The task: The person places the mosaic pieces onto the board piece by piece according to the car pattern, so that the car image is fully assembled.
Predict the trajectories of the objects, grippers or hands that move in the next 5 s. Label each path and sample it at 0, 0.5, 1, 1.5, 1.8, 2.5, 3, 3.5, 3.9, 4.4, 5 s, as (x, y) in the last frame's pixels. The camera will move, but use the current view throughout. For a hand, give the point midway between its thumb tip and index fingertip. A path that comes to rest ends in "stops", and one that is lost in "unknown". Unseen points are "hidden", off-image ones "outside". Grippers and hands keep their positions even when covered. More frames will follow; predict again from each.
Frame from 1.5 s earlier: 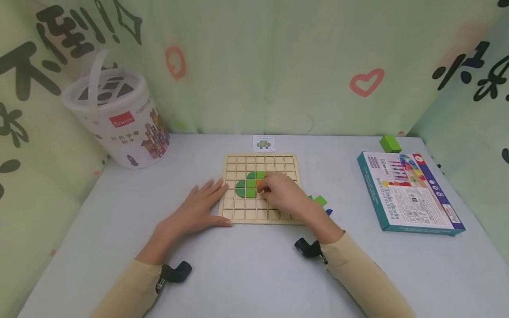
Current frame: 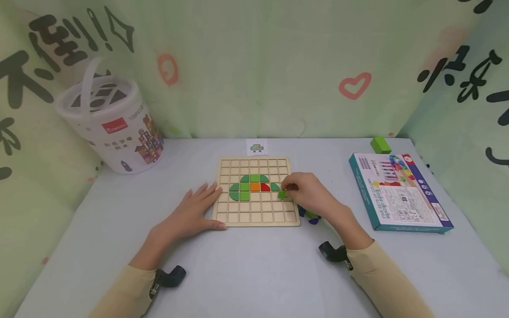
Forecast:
light green square tile: (283, 194) (256, 195) stops
light green square tile: (311, 215) (311, 215) (311, 215) (311, 215) (310, 212) (311, 202) (273, 194) (264, 196) stops
dark green quarter-circle tile: (301, 201) (301, 201) (301, 201) (301, 201) (301, 201) (301, 201) (301, 201) (301, 201) (301, 201) (300, 203) (281, 194)
right hand: (291, 191) (264, 190) (265, 197) (303, 197) (315, 210) (316, 200) (281, 191) (273, 196) (297, 190) (307, 201) (287, 190)

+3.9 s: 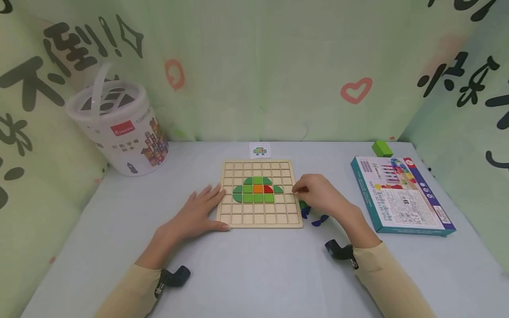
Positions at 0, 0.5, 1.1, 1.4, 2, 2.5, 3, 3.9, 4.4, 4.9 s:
dark green quarter-circle tile: (303, 204) (303, 205) (284, 195) (279, 197) stops
blue semicircle tile: (308, 209) (308, 209) hidden hidden hidden (308, 210) (303, 205) (270, 209) stops
right hand: (300, 193) (310, 203) (290, 192) (285, 194) (288, 196) (311, 207) (309, 205) (276, 208) (280, 205) (308, 211)

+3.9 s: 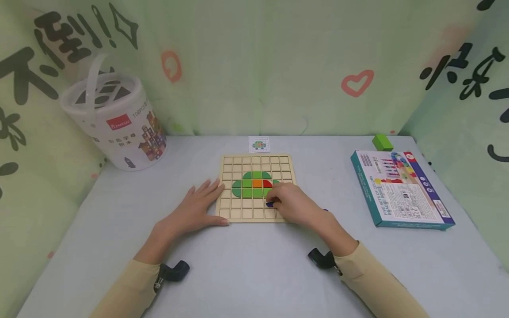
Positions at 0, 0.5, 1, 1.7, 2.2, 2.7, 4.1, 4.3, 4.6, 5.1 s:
blue semicircle tile: hidden hidden (303, 208) (305, 206) (296, 200) (274, 194) (269, 200) stops
blue semicircle tile: (315, 218) (315, 218) (315, 218) (315, 218) (315, 218) (315, 218) (315, 218) (315, 218) (314, 217) (308, 209)
right hand: (276, 203) (279, 200) (307, 207) (309, 208) (302, 199) (280, 193) (285, 195) (300, 198) (316, 211) (313, 209)

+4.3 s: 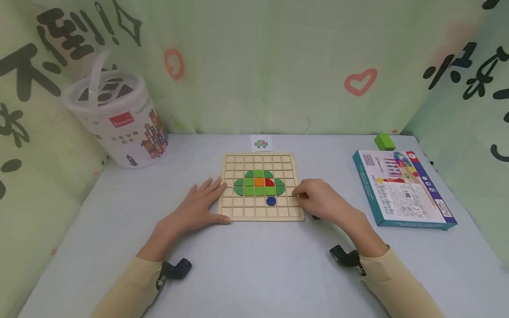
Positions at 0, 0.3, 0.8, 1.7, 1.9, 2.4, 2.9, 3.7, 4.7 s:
blue semicircle tile: (316, 217) (316, 216) (310, 208) (249, 201) stops
blue semicircle tile: hidden hidden hidden (326, 211) (326, 211) (326, 211) (325, 211) (323, 210) (257, 195)
right hand: (302, 197) (318, 210) (315, 208) (256, 199) (255, 201) (256, 200) (289, 196) (328, 209) (267, 195)

